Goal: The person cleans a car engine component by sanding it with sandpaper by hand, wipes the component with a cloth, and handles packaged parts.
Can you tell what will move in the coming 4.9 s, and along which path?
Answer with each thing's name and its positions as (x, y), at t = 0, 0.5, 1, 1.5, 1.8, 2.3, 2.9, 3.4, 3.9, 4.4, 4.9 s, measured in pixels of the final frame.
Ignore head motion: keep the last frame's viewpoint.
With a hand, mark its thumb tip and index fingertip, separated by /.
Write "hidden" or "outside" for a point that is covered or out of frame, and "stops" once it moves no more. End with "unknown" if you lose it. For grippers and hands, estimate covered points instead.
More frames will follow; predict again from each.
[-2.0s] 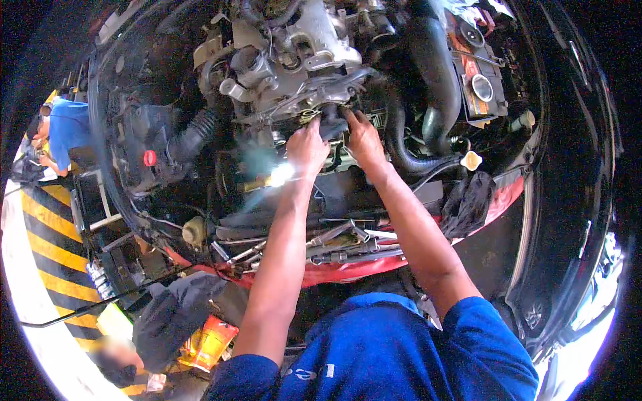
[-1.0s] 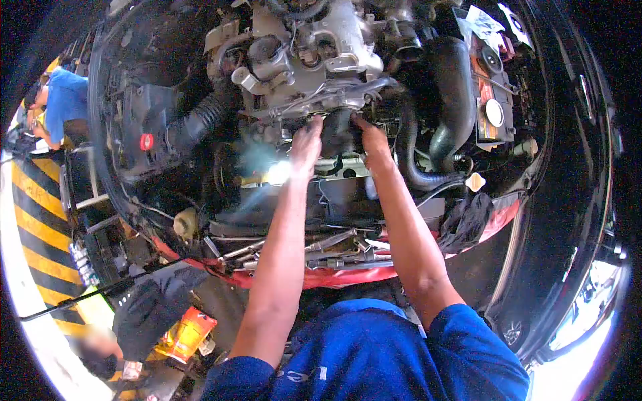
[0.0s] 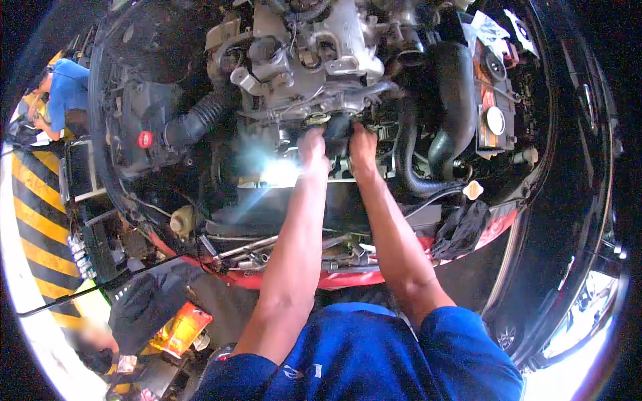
dark gray sandpaper sheet: (338, 133) (340, 132) (342, 132) (341, 132) (343, 132) (340, 133) (341, 135) (340, 132) (341, 131) (342, 122) (348, 124)
left hand: (319, 124)/(320, 124) (324, 125)/(322, 120) (322, 122)/(322, 121) (325, 126)/(322, 124) (324, 122)/(325, 120) (327, 123)/(327, 123) (328, 122)/(325, 122) (327, 125)/(324, 122) (324, 124)/(324, 130) (353, 121)/(335, 129) (350, 124)/(330, 128)
right hand: (357, 123)/(354, 121) (354, 123)/(351, 127) (353, 127)/(352, 127) (354, 129)/(352, 126) (358, 123)/(352, 127) (355, 122)/(356, 121) (358, 127)/(354, 128) (358, 122)/(354, 123) (357, 119)/(350, 120) (358, 120)/(347, 125) (370, 136)/(376, 129)

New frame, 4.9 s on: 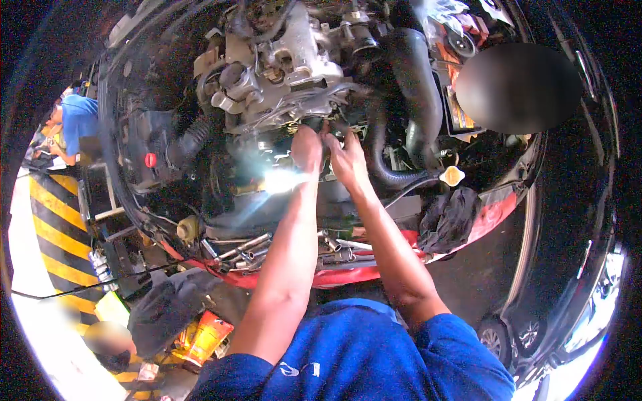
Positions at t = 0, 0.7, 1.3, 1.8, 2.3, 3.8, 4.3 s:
dark gray sandpaper sheet: (317, 128) (308, 126) (314, 176) (293, 192) (294, 182) (306, 142) (305, 131)
left hand: (322, 128)/(307, 134) (321, 125)/(308, 131) (320, 166)/(294, 155) (289, 189)/(280, 175) (313, 211)/(297, 186) (298, 129)/(301, 140) (298, 126)/(295, 129)
right hand: (331, 136)/(342, 129) (496, 169)/(508, 165) (346, 204)/(354, 171) (304, 185)/(309, 166) (325, 169)/(303, 162) (313, 134)/(320, 125) (308, 130)/(328, 129)

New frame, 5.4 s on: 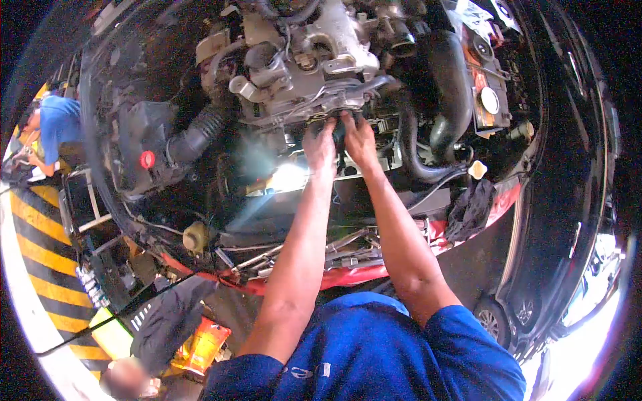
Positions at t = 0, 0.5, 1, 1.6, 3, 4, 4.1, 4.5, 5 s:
dark gray sandpaper sheet: (337, 130) (338, 134) (353, 146) (352, 197) (357, 250) (349, 294) (348, 301) (346, 303) (345, 328)
left hand: (329, 119)/(323, 119) (332, 121)/(325, 122) (343, 129)/(327, 129) (323, 194)/(324, 188) (336, 282)/(335, 251) (316, 304)/(323, 288) (324, 309)/(327, 290) (329, 304)/(324, 291) (339, 321)/(338, 307)
right hand: (349, 112)/(349, 117) (345, 113)/(350, 117) (375, 124)/(352, 128) (376, 198)/(365, 187) (391, 235)/(379, 221) (394, 284)/(370, 283) (397, 287)/(369, 289) (374, 308)/(375, 283) (360, 334)/(357, 320)

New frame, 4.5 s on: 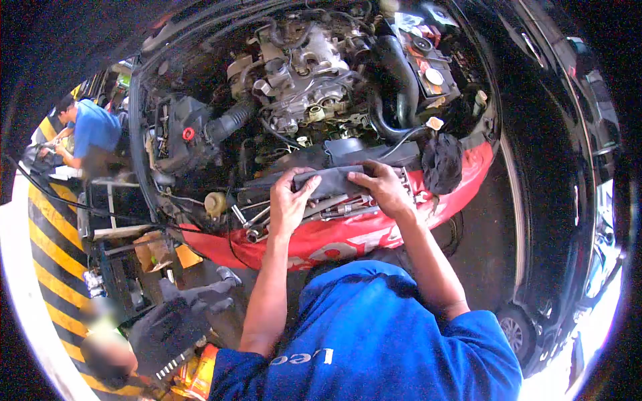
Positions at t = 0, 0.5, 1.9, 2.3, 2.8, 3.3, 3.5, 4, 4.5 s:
dark gray sandpaper sheet: (332, 181) (334, 206) (346, 188) (348, 185) (346, 185) (351, 173) (349, 165) (336, 122) (330, 108)
left hand: (318, 180)/(315, 175) (327, 192)/(327, 191) (345, 199)/(333, 171) (328, 195)/(334, 172) (334, 198)/(336, 187) (338, 186)/(339, 167) (338, 179)/(338, 161) (320, 132)/(316, 122) (321, 118)/(317, 116)
right hand: (351, 175)/(352, 167) (345, 198)/(343, 196) (368, 176)/(356, 175) (364, 172)/(350, 167) (358, 187)/(351, 177) (359, 177)/(354, 163) (361, 168)/(360, 157) (356, 131)/(352, 116) (342, 111)/(343, 110)

